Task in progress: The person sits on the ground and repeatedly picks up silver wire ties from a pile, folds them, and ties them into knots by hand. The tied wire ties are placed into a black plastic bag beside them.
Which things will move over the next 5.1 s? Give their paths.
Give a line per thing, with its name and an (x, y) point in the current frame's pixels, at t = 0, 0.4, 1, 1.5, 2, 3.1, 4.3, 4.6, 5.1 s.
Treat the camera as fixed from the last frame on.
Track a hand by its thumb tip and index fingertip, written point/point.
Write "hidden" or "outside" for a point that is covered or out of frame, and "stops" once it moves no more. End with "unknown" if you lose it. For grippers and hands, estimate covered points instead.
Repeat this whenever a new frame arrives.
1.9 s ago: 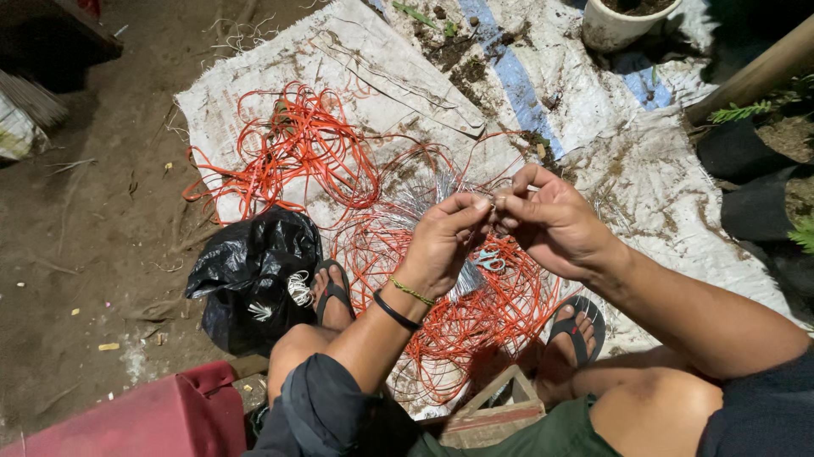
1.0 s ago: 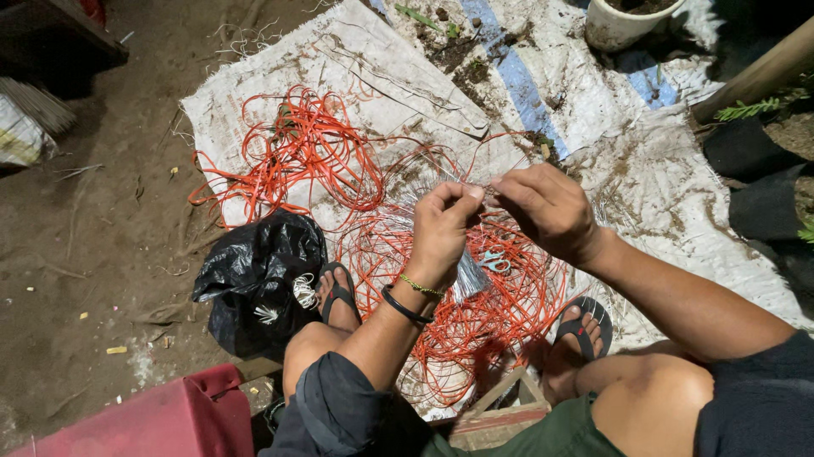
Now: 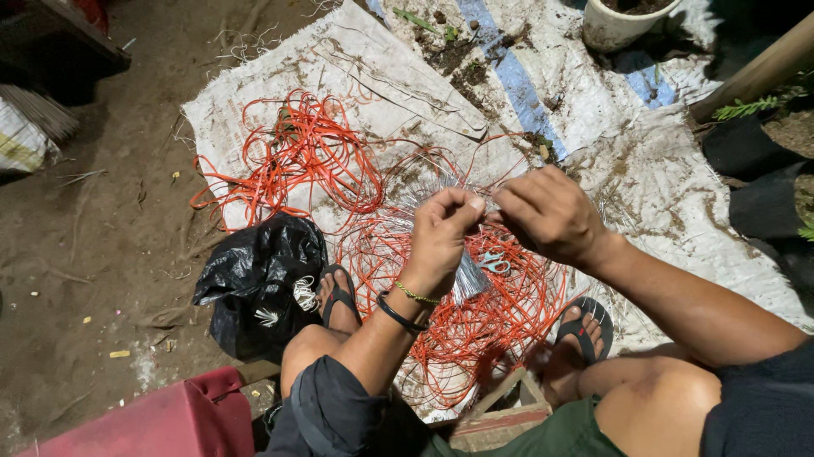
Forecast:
thin silver wire tie: (488, 203) (492, 203) (486, 206) (488, 208) (486, 211) (525, 205) (606, 225) hidden hidden
left hand: (479, 201)/(480, 207) (488, 209)/(488, 211) (484, 211)/(484, 215) (480, 210)/(480, 218) (483, 215)/(484, 224) (511, 226)/(493, 229) (454, 241)/(448, 227) (443, 232)/(452, 215) (437, 238)/(448, 218)
right hand: (494, 219)/(499, 194) (496, 221)/(497, 212) (502, 216)/(499, 205) (499, 216)/(494, 194) (495, 217)/(497, 217) (547, 176)/(554, 184) (615, 225)/(625, 223) (525, 211)/(530, 207) (509, 204)/(502, 202)

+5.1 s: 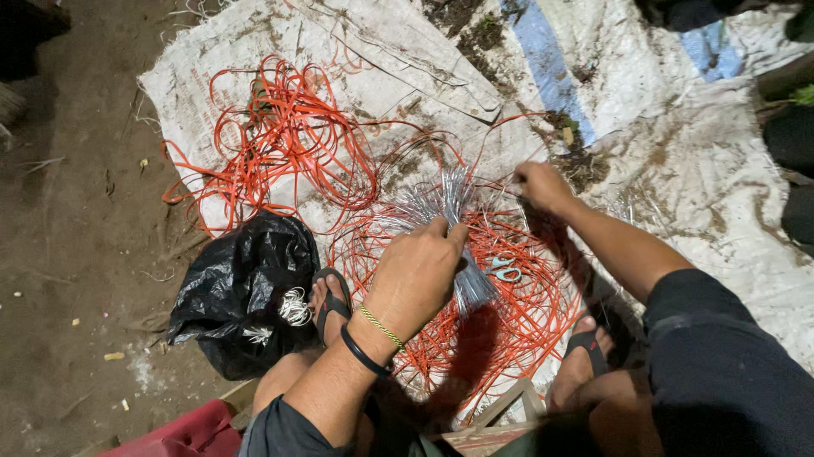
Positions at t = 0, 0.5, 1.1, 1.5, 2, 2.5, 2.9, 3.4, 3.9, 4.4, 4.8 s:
thin silver wire tie: (514, 180) (631, 123) hidden hidden hidden hidden hidden hidden hidden hidden hidden
thin silver wire tie: hidden hidden hidden hidden (425, 229) (408, 197) (517, 252) (504, 298) (490, 307) (476, 277) (468, 266)
left hand: (441, 260)/(454, 236) (461, 283)/(457, 260) (456, 283)/(445, 262) (440, 274)/(432, 251) (429, 246)/(412, 225) (383, 179)/(408, 170) (504, 274)/(508, 261) (503, 317)/(501, 290) (499, 298)/(503, 306) (479, 288)/(490, 283) (460, 282)/(472, 260)
right hand: (525, 185)/(517, 183) (630, 142)/(637, 131) (602, 239)/(599, 226) (491, 254)/(495, 253) (511, 250)/(504, 251) (481, 301)/(471, 282) (559, 247)/(557, 204) (542, 299)/(529, 270) (527, 335)/(507, 320) (527, 312)/(484, 285) (521, 296)/(483, 269)

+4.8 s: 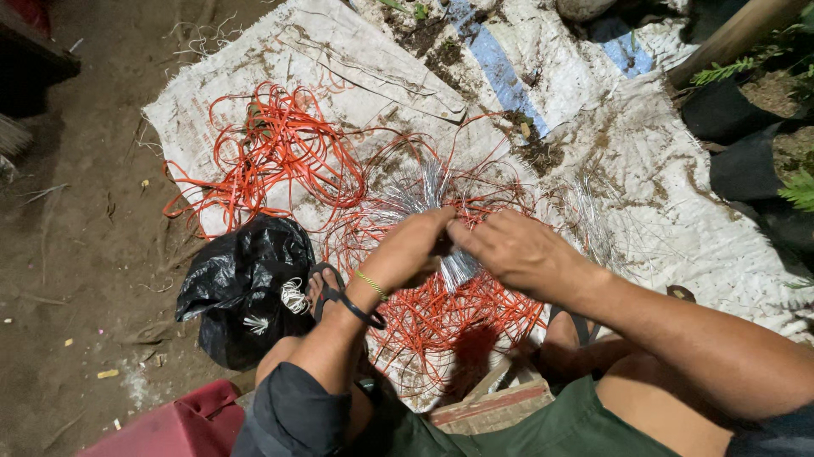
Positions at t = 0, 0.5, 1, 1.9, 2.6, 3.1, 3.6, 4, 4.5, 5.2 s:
thin silver wire tie: (448, 228) (457, 184) (462, 210) (471, 186) (472, 203) (451, 177) (442, 199) (451, 186) (449, 201) (485, 195)
left hand: (443, 246)/(451, 226) (384, 204)/(389, 180) (466, 230)/(467, 218) (396, 207)/(402, 177) (409, 232)/(394, 232) (331, 198)/(319, 194) (440, 209)/(443, 194) (443, 204)/(441, 202) (453, 208)/(455, 212) (475, 196)/(480, 201)
right hand: (494, 249)/(460, 225) (543, 184)/(510, 159) (498, 229)/(464, 207) (557, 186)/(525, 165) (547, 188)/(525, 175) (588, 161)/(576, 143) (473, 213)/(444, 193) (480, 203)/(453, 170) (476, 219)/(449, 188) (509, 183)/(504, 159)

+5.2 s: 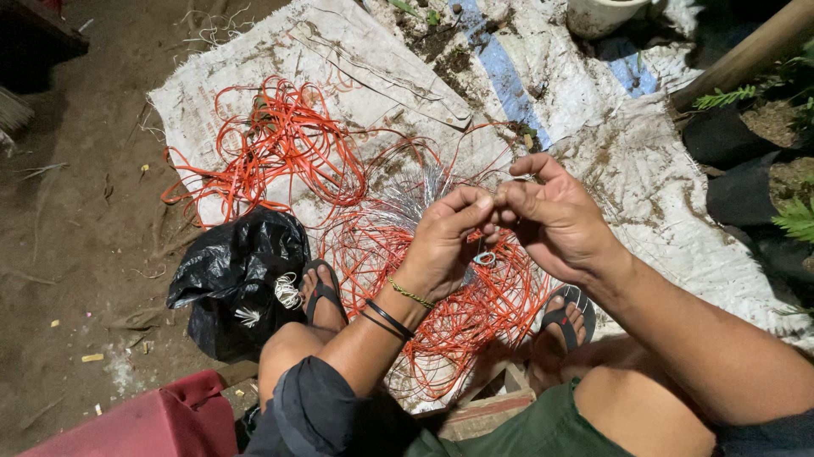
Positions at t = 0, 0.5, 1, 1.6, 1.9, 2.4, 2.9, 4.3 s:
thin silver wire tie: (495, 201) (486, 194) (481, 192) (487, 200) (484, 203) (483, 211) (480, 210) (508, 205)
left hand: (484, 201)/(489, 206) (476, 191)/(478, 197) (471, 190)/(472, 199) (482, 206)/(481, 214) (474, 205)/(474, 214) (478, 210)/(478, 223) (479, 210)/(476, 224) (508, 210)/(511, 202)
right hand: (520, 190)/(515, 166) (507, 185)/(507, 163) (494, 206)/(486, 184) (494, 205)/(498, 210) (504, 221)/(494, 197) (491, 225)/(493, 211) (495, 219)/(496, 217) (508, 207)/(516, 203)

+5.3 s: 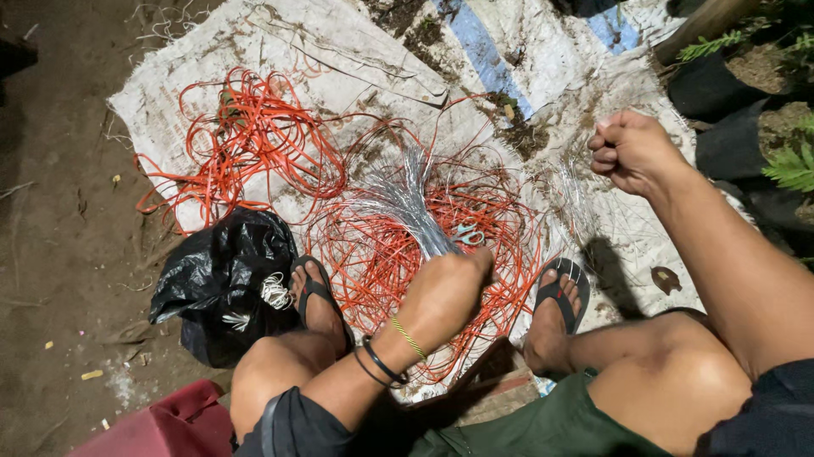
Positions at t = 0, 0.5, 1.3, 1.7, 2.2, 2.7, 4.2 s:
thin silver wire tie: hidden hidden hidden hidden (468, 256) (476, 226) (461, 213)
left hand: (474, 279)/(480, 274) (424, 250)/(420, 227) (428, 255)/(430, 236) (424, 252)/(426, 231) (428, 256)/(432, 230) (431, 252)/(434, 235) (446, 225)/(458, 215)
right hand: (599, 126)/(604, 126) (615, 132)/(618, 141) (463, 283)/(455, 270) (459, 279)/(469, 264) (476, 270)/(485, 261) (495, 224)/(509, 233) (657, 166)/(677, 148)

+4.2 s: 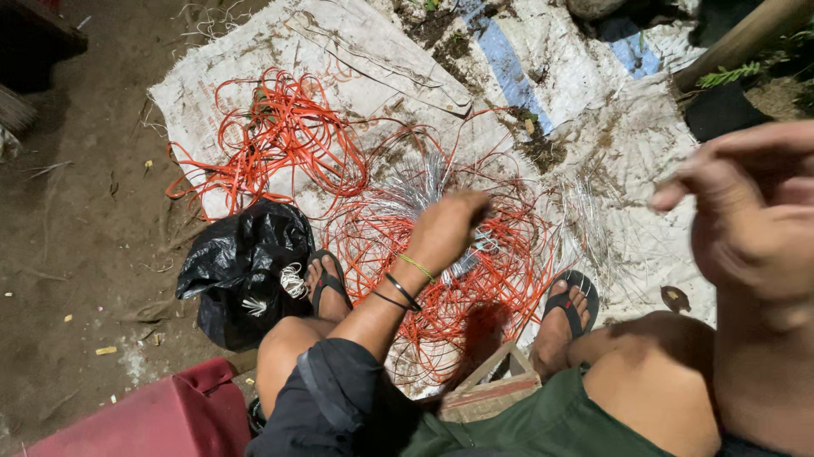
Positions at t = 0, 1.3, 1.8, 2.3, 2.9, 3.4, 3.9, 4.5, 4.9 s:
thin silver wire tie: (490, 207) (475, 228) (473, 201) (474, 178) (453, 188) (450, 175) (477, 203) (493, 180) (488, 178)
left hand: (473, 218)/(486, 209) (480, 243)/(477, 238) (473, 206)/(457, 214) (356, 175)/(334, 169) (456, 212)/(464, 187) (463, 192)/(458, 198) (477, 198)/(474, 202) (485, 175)/(490, 184) (479, 172)/(481, 186)
right hand: (698, 164)/(718, 147) (504, 246)/(480, 224) (500, 206)/(475, 162) (599, 144)/(589, 95) (487, 206)/(454, 178) (490, 202)/(469, 160) (484, 212)/(483, 174) (518, 178)/(520, 152) (512, 185)/(539, 127)

